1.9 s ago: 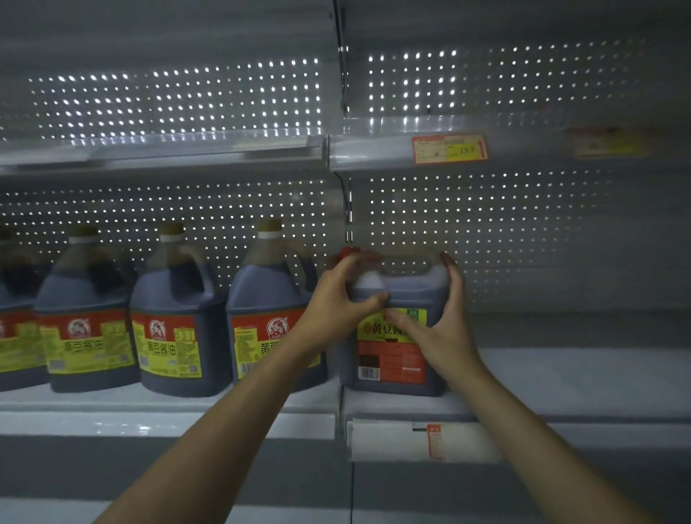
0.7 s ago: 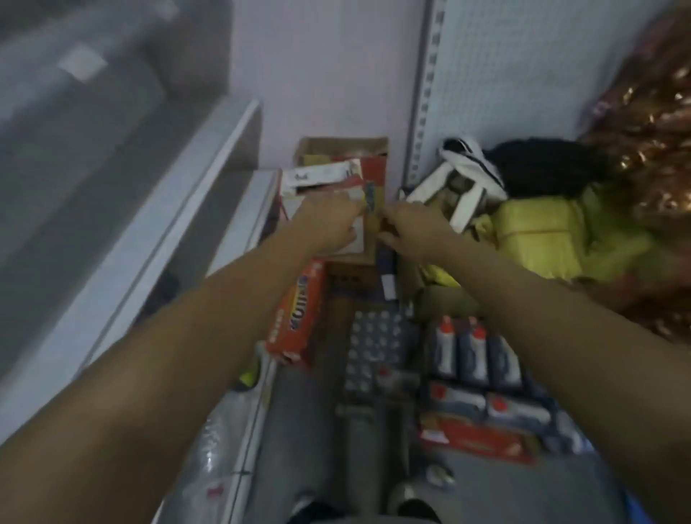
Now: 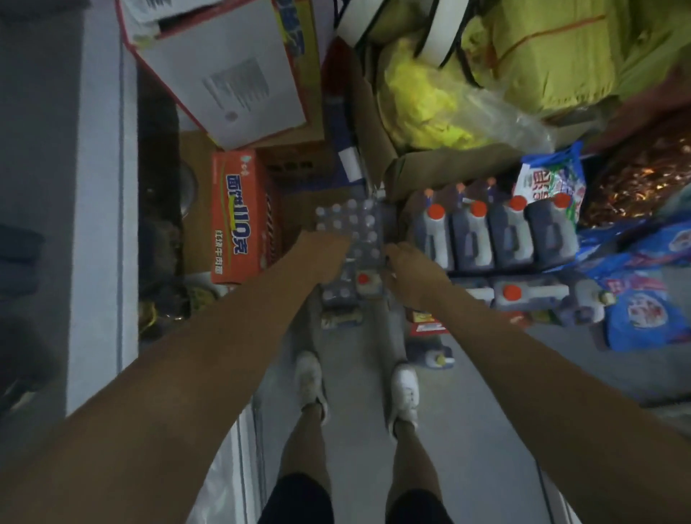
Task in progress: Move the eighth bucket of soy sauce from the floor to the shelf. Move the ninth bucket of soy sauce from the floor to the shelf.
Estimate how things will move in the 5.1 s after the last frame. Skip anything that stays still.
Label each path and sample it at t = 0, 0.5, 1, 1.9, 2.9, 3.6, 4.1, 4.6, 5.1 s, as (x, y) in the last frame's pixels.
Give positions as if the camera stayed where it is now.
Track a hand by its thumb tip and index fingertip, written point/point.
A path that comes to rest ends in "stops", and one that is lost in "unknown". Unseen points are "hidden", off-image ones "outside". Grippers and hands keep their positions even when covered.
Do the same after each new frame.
left hand: (336, 262)/(337, 255) (355, 304)/(356, 265) (357, 294)/(353, 264) unknown

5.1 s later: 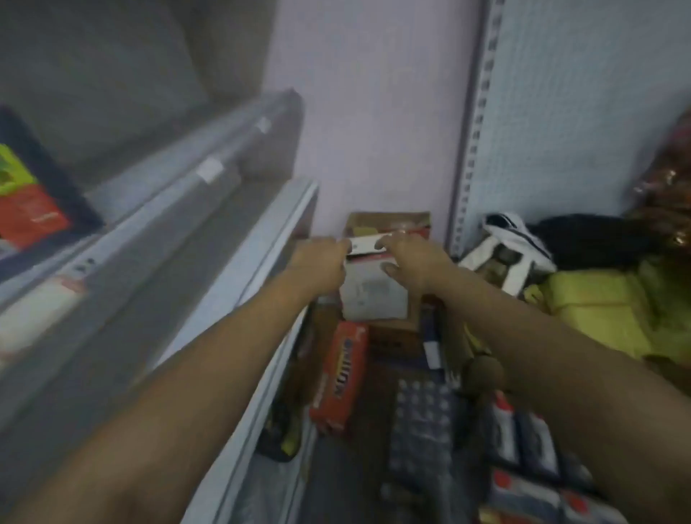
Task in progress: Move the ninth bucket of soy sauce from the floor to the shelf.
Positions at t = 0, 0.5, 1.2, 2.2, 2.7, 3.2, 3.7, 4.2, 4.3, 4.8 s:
square soy sauce jug with gold cap: (403, 500) (403, 500) (399, 493) (366, 230) (122, 12) (76, 80) (92, 98) (81, 114) (80, 113) (62, 100)
left hand: (337, 264)/(344, 248) (394, 424)/(396, 409) (383, 495)/(382, 478) (351, 231)/(336, 212) outside (61, 51)/outside (68, 72)/outside (57, 96)/outside (67, 119)/outside (133, 103)/(124, 88)
right hand: (382, 263)/(379, 244) (436, 426)/(431, 408) (410, 511)/(412, 483) (386, 217)/(395, 182) outside (78, 30)/outside (82, 65)/(71, 12) (75, 95)/(55, 51) (76, 94)/(57, 49) (150, 105)/(135, 74)

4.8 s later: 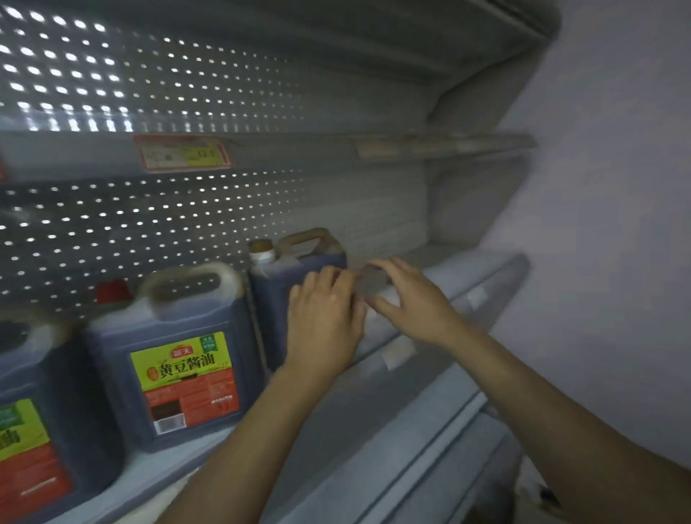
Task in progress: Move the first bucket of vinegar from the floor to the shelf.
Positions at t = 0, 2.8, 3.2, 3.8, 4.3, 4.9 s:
left hand: (351, 303)/(350, 284) outside outside outside outside unknown
right hand: (367, 296)/(367, 264) outside outside outside unknown

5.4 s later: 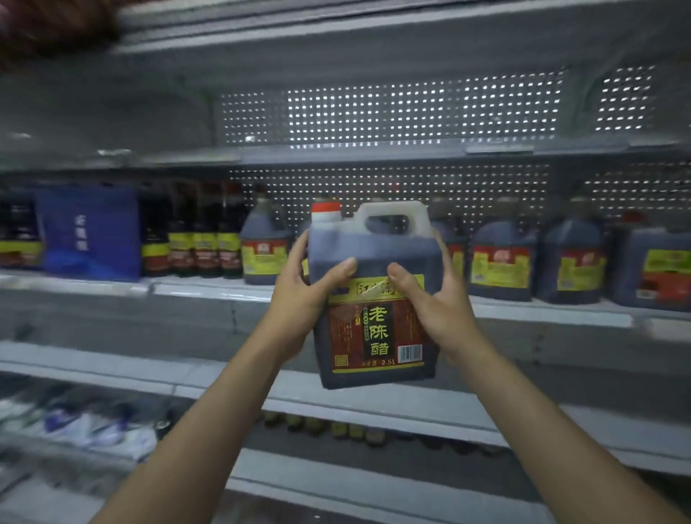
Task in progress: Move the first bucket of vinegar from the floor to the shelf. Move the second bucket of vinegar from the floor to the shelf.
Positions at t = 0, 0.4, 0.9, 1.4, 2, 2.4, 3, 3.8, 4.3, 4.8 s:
dark vinegar jug with red cap: (375, 296) (233, 322) (241, 352) (259, 347) (256, 344) (257, 344) (253, 343) hidden hidden hidden
left hand: (356, 266)/(333, 230) (222, 305)/(207, 271) (234, 351)/(225, 325) (251, 348)/(248, 329) (253, 348)/(253, 342) (257, 349)/(256, 342) (277, 366)/(288, 358) outside unknown
right hand: (389, 268)/(424, 225) (242, 300)/(275, 265) (252, 349)/(269, 319) (270, 349)/(291, 345) (265, 351)/(295, 336) (269, 353)/(294, 341) (297, 364)/(309, 358) outside unknown

